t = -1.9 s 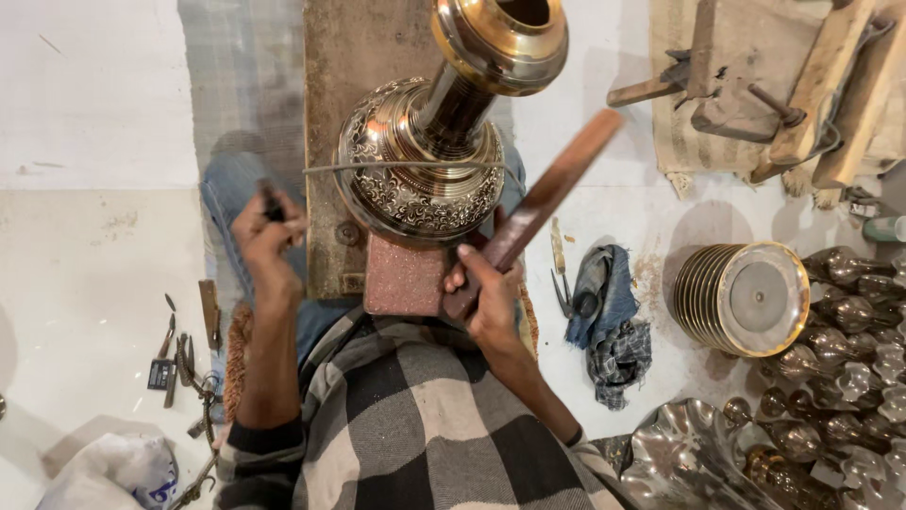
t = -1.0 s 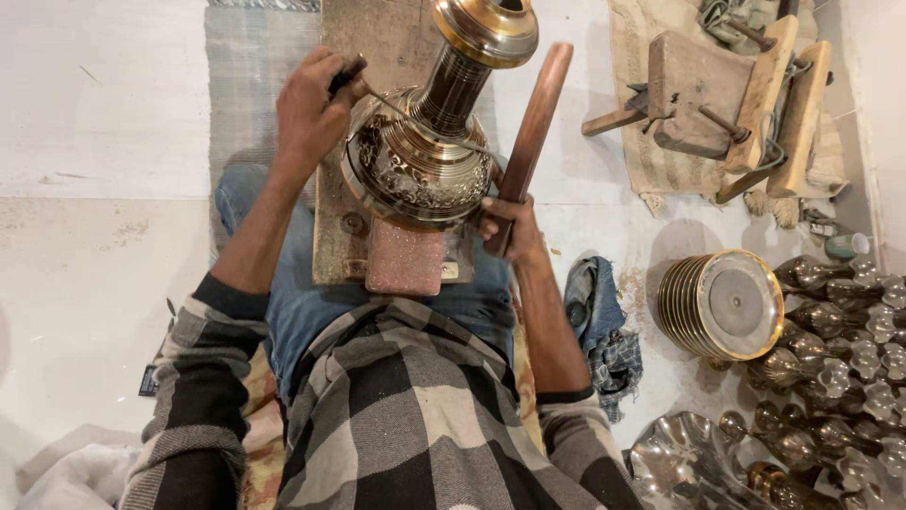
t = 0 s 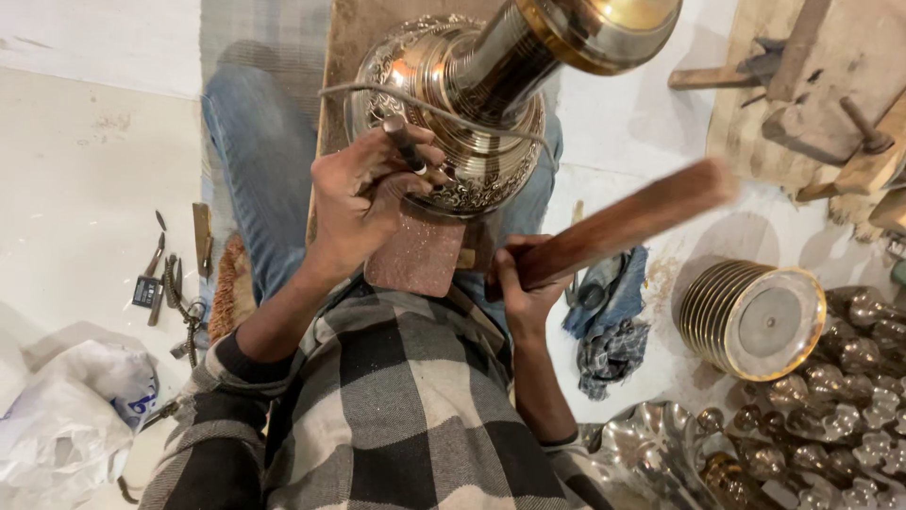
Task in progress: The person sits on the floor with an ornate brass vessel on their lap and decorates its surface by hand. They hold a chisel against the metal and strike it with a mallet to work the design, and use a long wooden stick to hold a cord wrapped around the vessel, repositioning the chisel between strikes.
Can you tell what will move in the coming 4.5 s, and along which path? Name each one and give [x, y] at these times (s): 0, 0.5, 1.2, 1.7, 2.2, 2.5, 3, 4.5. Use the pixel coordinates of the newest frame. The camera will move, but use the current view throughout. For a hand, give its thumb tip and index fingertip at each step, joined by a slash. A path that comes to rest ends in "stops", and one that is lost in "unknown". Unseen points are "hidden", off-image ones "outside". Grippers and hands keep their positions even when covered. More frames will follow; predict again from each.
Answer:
wooden stick mallet: [609, 231] [544, 193] [548, 209] [636, 222] [587, 213] [583, 227] [609, 235] [571, 168]
small dark chisel: [408, 147] [434, 173] [450, 181] [461, 187] [463, 192] [466, 196] [462, 181] [411, 176]
left hand: [412, 164]/[425, 140] [429, 170]/[446, 155] [422, 175]/[442, 164] [435, 186]/[448, 172] [433, 196]/[448, 170] [428, 198]/[449, 173] [433, 186]/[454, 170] [394, 171]/[409, 163]
right hand: [504, 250]/[521, 239] [518, 245]/[541, 234] [610, 240]/[619, 241] [620, 255]/[623, 258] [642, 274]/[649, 275] [623, 267]/[633, 270] [614, 263]/[626, 264] [596, 217]/[616, 195]

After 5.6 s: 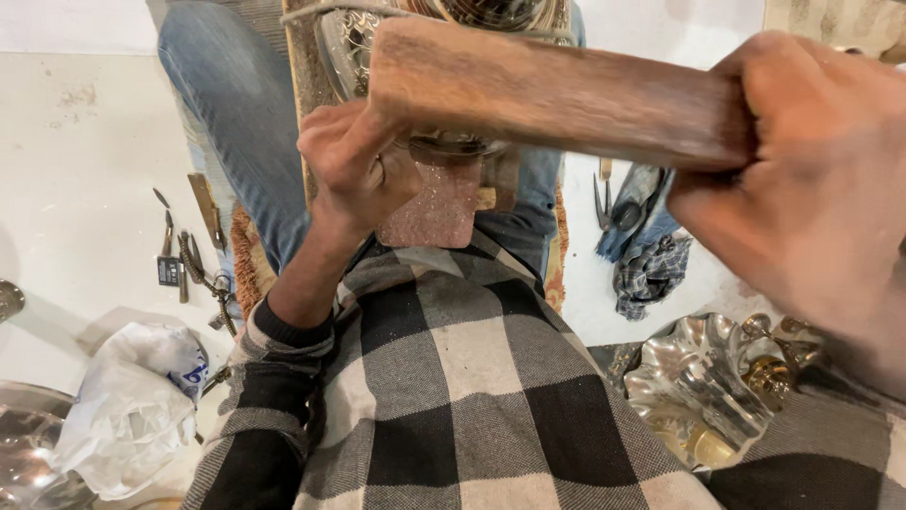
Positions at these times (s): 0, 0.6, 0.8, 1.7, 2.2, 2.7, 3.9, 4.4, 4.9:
wooden stick mallet: [566, 96] [577, 117] [600, 135] [617, 126] [607, 120] [744, 100] [612, 107] [637, 87] [718, 99]
small dark chisel: hidden hidden hidden [479, 125] [486, 113] [495, 101] [492, 118] [492, 107] [493, 95]
left hand: [408, 122]/[416, 82] [403, 108]/[429, 84] [408, 113]/[440, 86] [443, 113]/[473, 89] [420, 90]/[486, 70] [435, 117]/[473, 72] [437, 92]/[482, 77] [418, 92]/[474, 67] [431, 94]/[475, 63]
right hand: [689, 164]/[718, 125] [694, 157]/[716, 139] [699, 165]/[726, 152] [685, 186]/[707, 181] [676, 145]/[691, 136] [685, 153]/[715, 142] [570, 178]/[598, 177] [701, 140]/[720, 123] [715, 145]/[736, 132]

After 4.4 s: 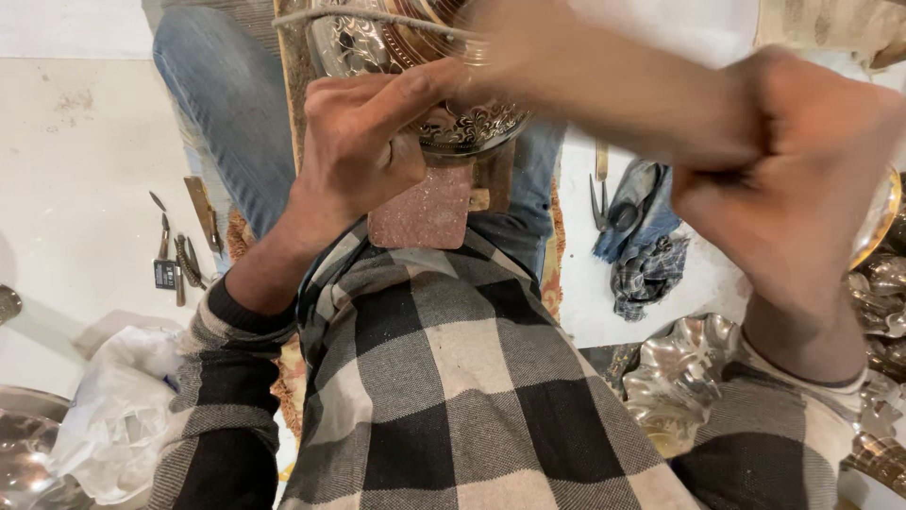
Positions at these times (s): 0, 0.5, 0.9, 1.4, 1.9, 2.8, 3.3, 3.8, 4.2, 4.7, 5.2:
wooden stick mallet: [623, 85] [702, 96] [762, 96] [619, 109] [635, 140] [745, 148] [714, 157] [653, 122] [597, 171] [731, 181] [664, 193]
small dark chisel: [481, 107] [481, 95] [487, 100] [490, 108] [507, 115] [528, 117] [532, 98] [519, 102] [553, 88] [554, 127] [553, 131]
left hand: [408, 92]/[460, 67] [421, 95]/[462, 63] [426, 102]/[467, 73] [423, 97]/[477, 78] [441, 98]/[494, 78] [443, 89]/[524, 76] [452, 81]/[526, 62] [451, 74]/[510, 68] [472, 80]/[544, 59] [476, 87]/[564, 92] [473, 89]/[561, 93]
right hand: [687, 137]/[705, 120] [702, 142]/[721, 129] [672, 155]/[693, 133] [668, 176]/[691, 170] [664, 177]/[675, 167] [638, 185]/[663, 176] [658, 164]/[679, 161] [646, 185]/[662, 190] [525, 213]/[541, 214] [608, 202]/[627, 203] [618, 193]/[634, 187]

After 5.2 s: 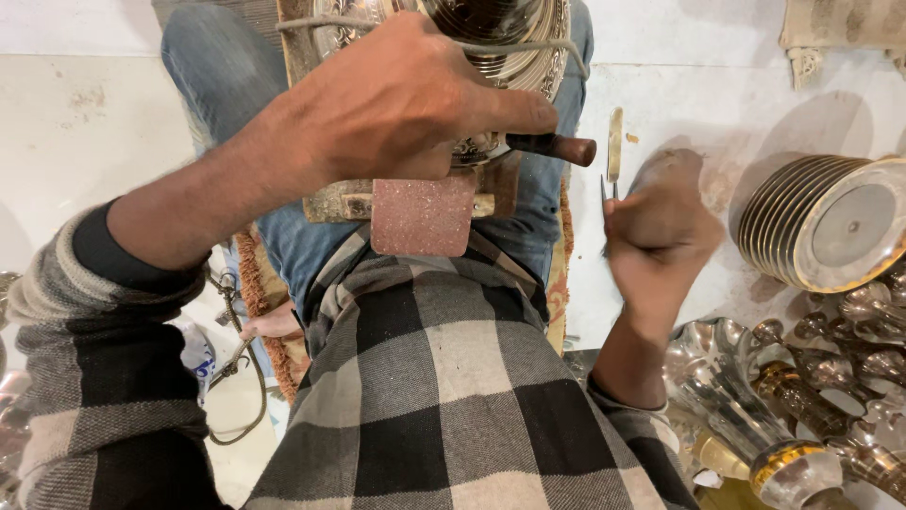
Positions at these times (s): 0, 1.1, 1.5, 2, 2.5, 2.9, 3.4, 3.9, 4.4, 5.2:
wooden stick mallet: [662, 205] [686, 220] [672, 221] [627, 225] [614, 198] [686, 235] [617, 192] [600, 188] [716, 275] [744, 292]
small dark chisel: [546, 146] [547, 153] [549, 157] [555, 165] [563, 159] [563, 153] [454, 50] [470, 153] [458, 161] [466, 163]
left hand: [466, 102]/[555, 108] [480, 114]/[557, 117] [483, 114]/[559, 117] [495, 112]/[573, 124] [469, 92]/[569, 114] [483, 102]/[569, 115] [419, 83]/[466, 43] [411, 100]/[474, 122] [419, 174]/[451, 129] [425, 178]/[464, 127]
right hand: [616, 204]/[632, 199] [605, 207]/[623, 219] [600, 218]/[612, 225] [578, 216]/[590, 224] [581, 210]/[601, 234] [584, 210]/[602, 225] [540, 217]/[554, 220] [534, 216]/[546, 222] [586, 216]/[606, 224] [602, 203]/[629, 203]

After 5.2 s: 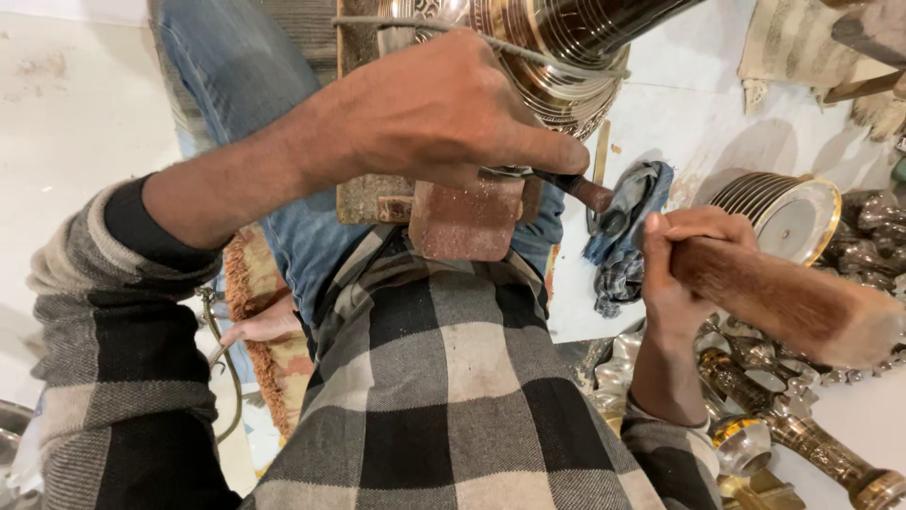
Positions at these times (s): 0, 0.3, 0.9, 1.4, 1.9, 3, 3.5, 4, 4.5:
wooden stick mallet: [779, 297] [655, 218] [649, 225] [728, 294] [649, 221] [626, 206] [600, 204] [696, 289] [637, 229]
small dark chisel: [575, 187] [575, 187] [574, 193] [579, 196] [589, 175] [613, 141] [585, 179] [586, 187] [583, 188]
left hand: [525, 196]/[583, 158] [525, 184]/[581, 161] [528, 188]/[579, 162] [535, 174]/[581, 162] [536, 155]/[599, 153] [532, 122]/[617, 108] [525, 120]/[607, 157] stops
right hand: [652, 219]/[678, 221] [649, 215]/[677, 230] [644, 217]/[680, 217] [632, 212]/[667, 213] [624, 217]/[634, 225] [560, 224]/[569, 229] [564, 226]/[580, 224] [611, 219]/[617, 231] [609, 220]/[616, 231]

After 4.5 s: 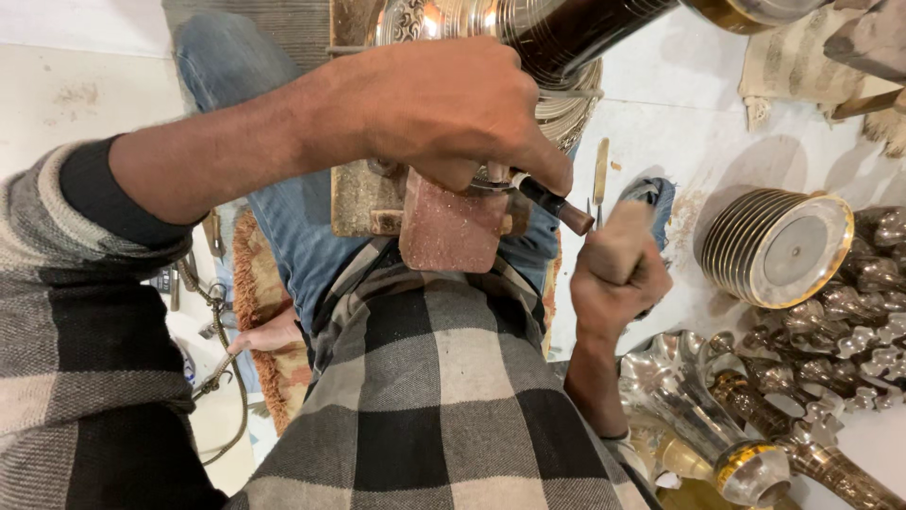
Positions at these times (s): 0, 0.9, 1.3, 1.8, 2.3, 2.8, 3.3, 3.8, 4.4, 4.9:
wooden stick mallet: [617, 244] [638, 275] [636, 279] [682, 294] [636, 277] [588, 229] [657, 306] [621, 270] [667, 304] [660, 311]
right hand: [590, 235]/[596, 245] [585, 240]/[600, 252] [588, 236]/[604, 245] [583, 241]/[598, 247] [588, 237]/[602, 254] [550, 239]/[562, 228] [590, 235]/[601, 244] [579, 237]/[592, 241] [592, 235]/[609, 247] [578, 232]/[587, 239]

